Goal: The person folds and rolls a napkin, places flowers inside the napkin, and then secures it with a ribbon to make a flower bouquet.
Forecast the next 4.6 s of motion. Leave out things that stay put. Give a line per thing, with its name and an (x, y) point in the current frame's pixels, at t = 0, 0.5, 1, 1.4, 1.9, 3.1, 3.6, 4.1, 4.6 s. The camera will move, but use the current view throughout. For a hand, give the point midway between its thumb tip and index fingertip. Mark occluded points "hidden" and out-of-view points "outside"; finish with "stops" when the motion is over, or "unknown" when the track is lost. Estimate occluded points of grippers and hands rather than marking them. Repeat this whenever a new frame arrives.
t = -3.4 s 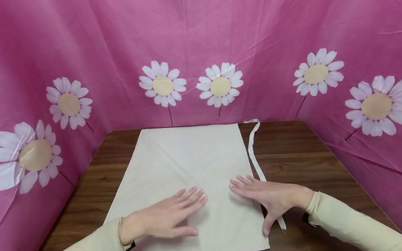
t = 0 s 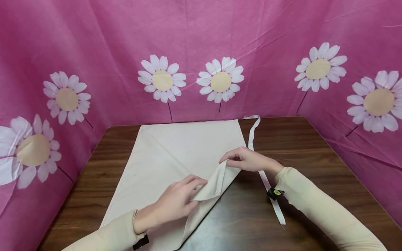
cream cloth napkin: (180, 172) (179, 163) (180, 175) (177, 174) (175, 174) (169, 170) (170, 170) (168, 165) (166, 163)
left hand: (206, 193) (202, 180) (194, 166) (185, 153) (172, 153) (156, 145) (160, 146) (151, 136) (147, 132)
right hand: (227, 165) (224, 161) (220, 157) (225, 148) (227, 147) (230, 134) (232, 136) (234, 129) (232, 125)

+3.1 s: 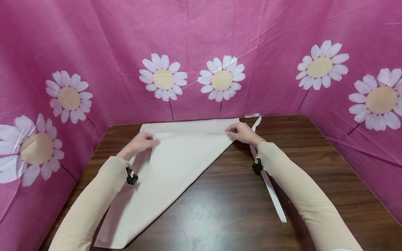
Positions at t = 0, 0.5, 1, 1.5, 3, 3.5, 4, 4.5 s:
cream cloth napkin: (171, 169) (171, 168) (169, 164) (168, 162) stops
left hand: (158, 143) (161, 145) (153, 135) (149, 131) (145, 128) stops
right hand: (231, 133) (233, 134) (235, 128) (233, 124) (235, 118) (238, 118) stops

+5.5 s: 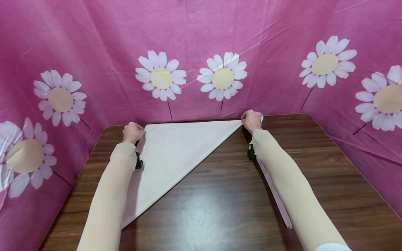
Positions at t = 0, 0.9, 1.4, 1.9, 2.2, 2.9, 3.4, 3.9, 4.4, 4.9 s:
left hand: (145, 132) (146, 134) (152, 131) (181, 162) (188, 172) unknown
right hand: (247, 118) (247, 116) (242, 118) (211, 147) (203, 153) (197, 154) (193, 158) (197, 155) (206, 144) (217, 134)

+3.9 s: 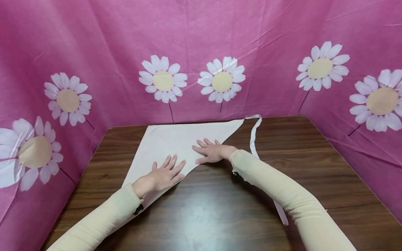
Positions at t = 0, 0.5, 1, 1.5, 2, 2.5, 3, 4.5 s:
right hand: (197, 154) (206, 145) (216, 135) (229, 129) (231, 128) (207, 146) (208, 147) unknown

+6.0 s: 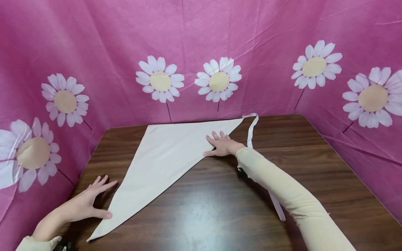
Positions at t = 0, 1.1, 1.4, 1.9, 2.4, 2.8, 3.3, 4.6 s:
left hand: (116, 200) (134, 193) (133, 192) (130, 186) (126, 212) (127, 216) (125, 217) (129, 212)

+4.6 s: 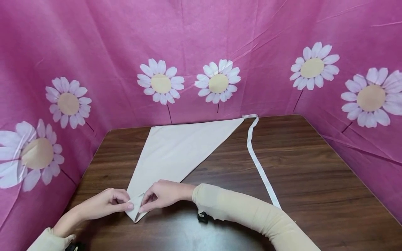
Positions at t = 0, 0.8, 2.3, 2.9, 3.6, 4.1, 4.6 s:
right hand: (144, 213) (137, 202) (135, 211) (135, 214) (140, 213) (138, 214) (137, 218)

